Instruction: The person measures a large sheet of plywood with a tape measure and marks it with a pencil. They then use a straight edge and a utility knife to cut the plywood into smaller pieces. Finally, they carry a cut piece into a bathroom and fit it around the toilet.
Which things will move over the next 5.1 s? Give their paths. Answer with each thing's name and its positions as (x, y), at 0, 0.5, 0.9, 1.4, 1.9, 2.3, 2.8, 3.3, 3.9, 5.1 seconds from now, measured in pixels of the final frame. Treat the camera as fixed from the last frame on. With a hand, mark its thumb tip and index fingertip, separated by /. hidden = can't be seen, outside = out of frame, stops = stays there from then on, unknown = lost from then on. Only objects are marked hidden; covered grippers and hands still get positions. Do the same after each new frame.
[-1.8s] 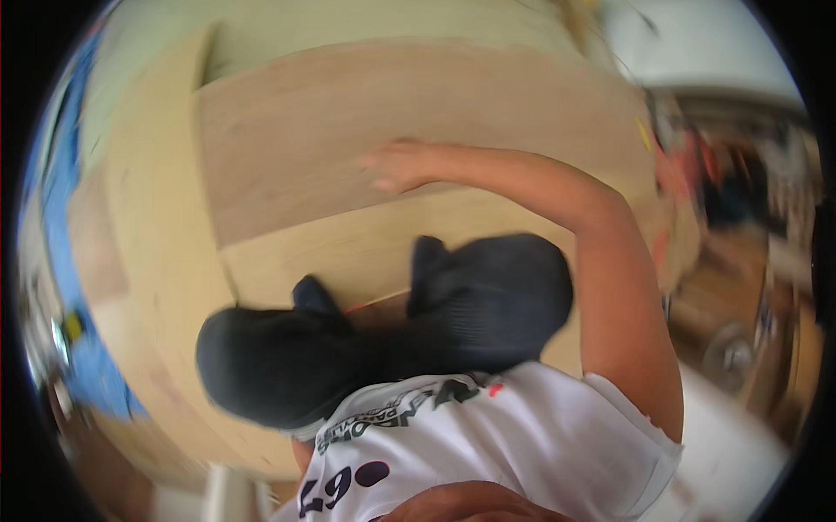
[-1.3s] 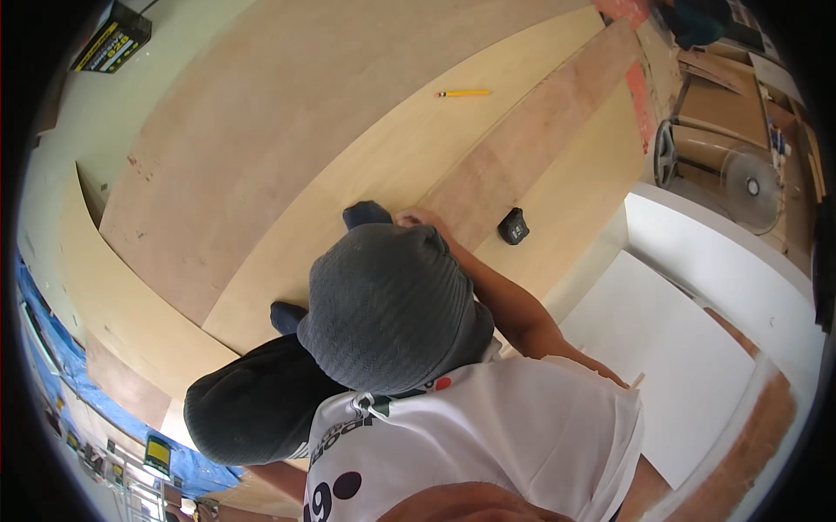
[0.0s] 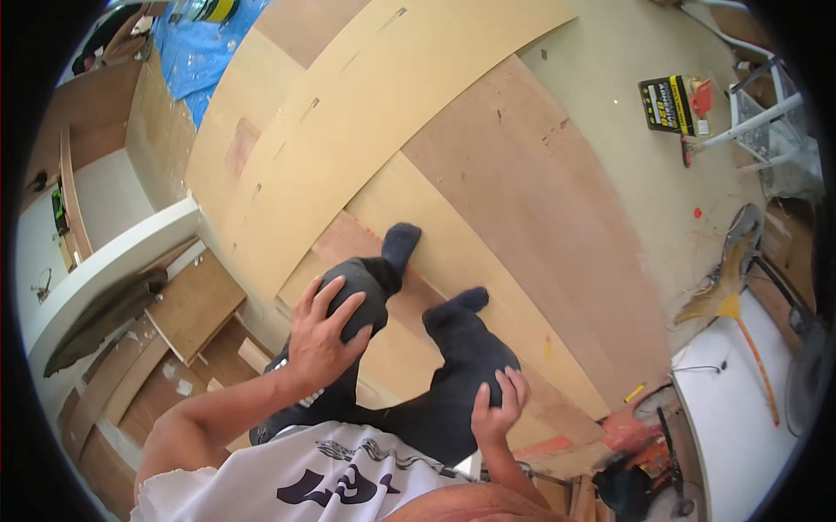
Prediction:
narrow brown plywood strip: hidden hidden hidden hidden hidden (71, 217) (71, 217) (73, 224) (63, 183) (155, 365)
left hand: (361, 331)/(357, 299) (367, 383)/(368, 369) (320, 450)/(323, 433) (236, 406)/(242, 398) (169, 328)/(176, 320) (99, 257)/(107, 255) (88, 220)/(100, 214) (95, 225)/(97, 219) (83, 196)/(89, 191) (159, 351)/(167, 350)
right hand: (486, 387)/(498, 377) (413, 438)/(426, 422) (488, 452)/(497, 434) (337, 375)/(361, 342) (268, 298)/(291, 280) (126, 115)/(144, 101) (111, 169)/(126, 166) (107, 314)/(122, 321) (149, 330)/(164, 324) (248, 419)/(252, 415)

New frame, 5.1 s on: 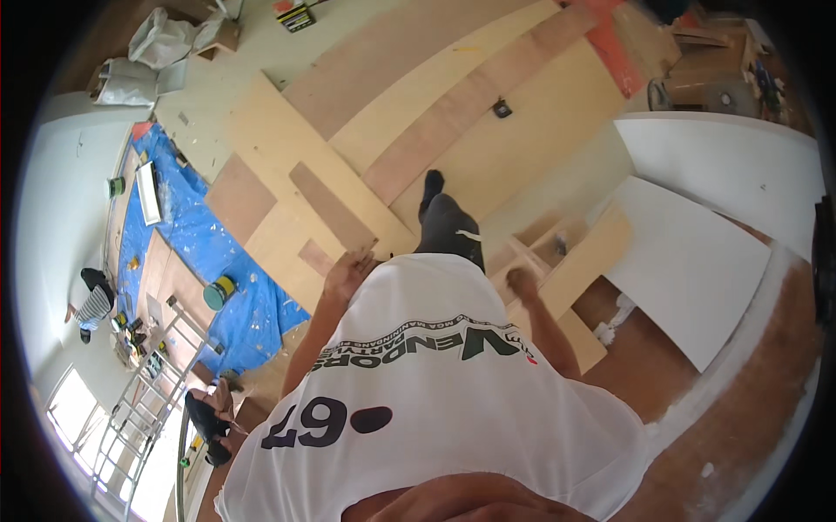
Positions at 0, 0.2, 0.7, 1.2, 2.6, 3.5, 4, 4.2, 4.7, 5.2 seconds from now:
narrow brown plywood strip: (332, 209) (329, 200) (407, 82) (520, 27) (547, 47) (519, 34) (431, 50) (360, 96) (320, 157) (320, 157)
yellow utility knife: outside outside outside outside outside outside outside (360, 49) (308, 107) (295, 102)
left hand: (357, 253)/(362, 251) (359, 222)/(363, 218) (447, 114)/(449, 113) (506, 20)/(499, 42) (546, 12)/(544, 19) (520, 10)/(519, 17) (446, 42)/(450, 50) (418, 85)/(423, 90) (343, 150)/(339, 158) (342, 163)/(335, 174)
right hand: (507, 278)/(507, 277) (560, 190)/(556, 195) (447, 91)/(447, 90) (549, 24)/(547, 31) outside outside (453, 5)/(435, 10) (377, 56)/(361, 60) (315, 104)/(305, 104) (306, 98)/(296, 97)

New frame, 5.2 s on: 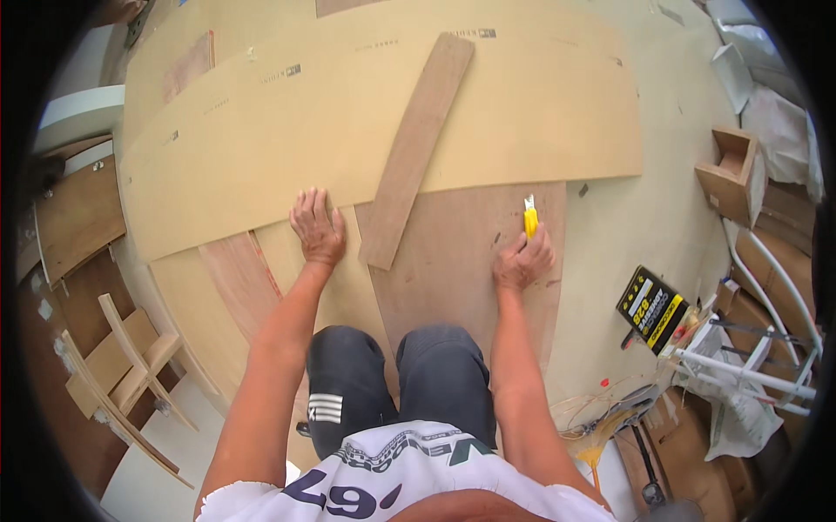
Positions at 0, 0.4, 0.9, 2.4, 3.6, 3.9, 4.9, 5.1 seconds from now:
narrow brown plywood strip: (414, 146) (414, 146) (414, 146) (393, 117) (394, 125) (398, 129) (390, 140) (390, 140)
left hand: (337, 212)/(322, 190) (331, 218)/(326, 194) (381, 106)/(387, 92) (395, 111)/(378, 73) stops
right hand: (522, 233)/(541, 221) (518, 244)/(536, 232) (512, 242)/(540, 233) (402, 222)/(426, 197) unknown

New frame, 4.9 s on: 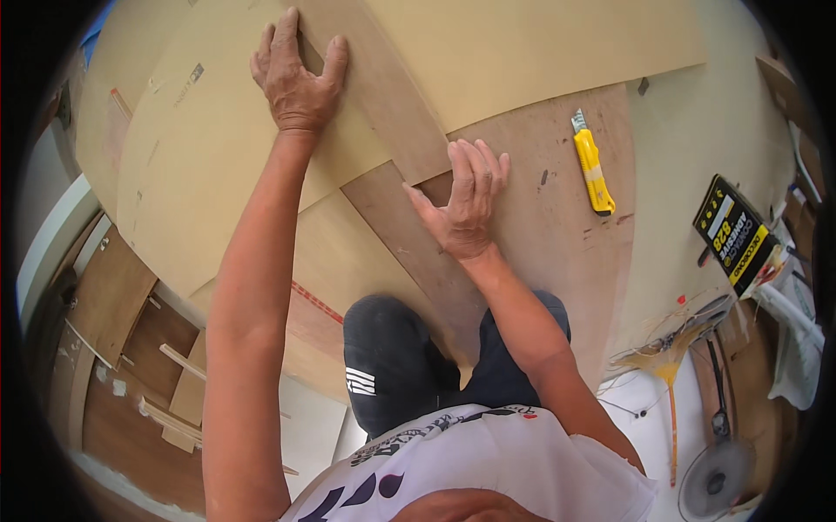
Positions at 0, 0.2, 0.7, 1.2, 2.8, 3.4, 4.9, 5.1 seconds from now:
narrow brown plywood strip: (372, 76) (375, 76) (377, 77) (384, 75) (388, 68) (384, 60) (375, 54) (381, 54)
left hand: (344, 41)/(298, 10) (346, 41)/(303, 9) (346, 40)/(301, 7) (348, 43)/(303, 11) (354, 43)/(309, 10) stops

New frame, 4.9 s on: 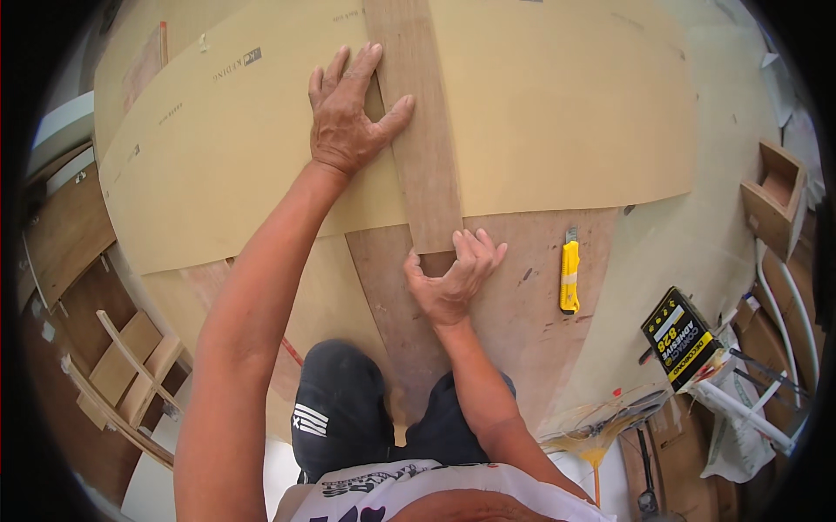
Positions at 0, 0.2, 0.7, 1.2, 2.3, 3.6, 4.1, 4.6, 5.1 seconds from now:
narrow brown plywood strip: (418, 115) (423, 117) (423, 122) (420, 127) (398, 77) stops
yellow utility knife: (570, 273) (570, 273) (570, 273) (570, 273) (570, 273) (506, 162) outside outside outside
left hand: (406, 102)/(379, 51) (410, 103)/(379, 51) (409, 101)/(381, 48) (409, 98)/(383, 46) (396, 80)/(359, 55) (400, 79)/(365, 59) stops
right hand: (420, 255)/(459, 233) (420, 254)/(459, 233) (419, 253)/(459, 232) (418, 253)/(458, 233) (433, 222)/(463, 223) (506, 155)/(510, 155) outside outside outside

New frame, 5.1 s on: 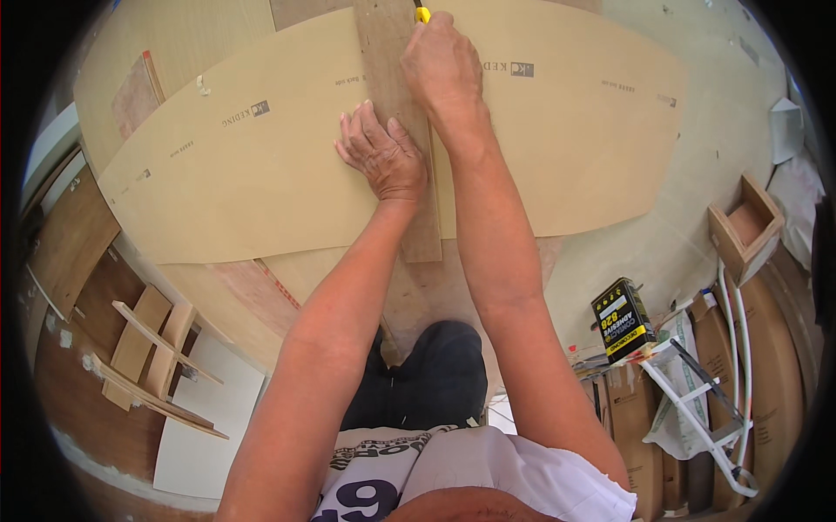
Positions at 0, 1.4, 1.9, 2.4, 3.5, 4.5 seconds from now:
narrow brown plywood strip: (398, 117) (399, 119) (403, 129) (412, 143) (398, 120) (400, 119)
yellow utility knife: (423, 16) (430, 88) (440, 197) (444, 256) (426, 21) (421, 19)
right hand: (421, 27)/(436, 39) (426, 106)/(442, 110) (438, 208)/(447, 210) (440, 265)/(448, 268) (422, 36)/(435, 45) (422, 47)/(433, 41)

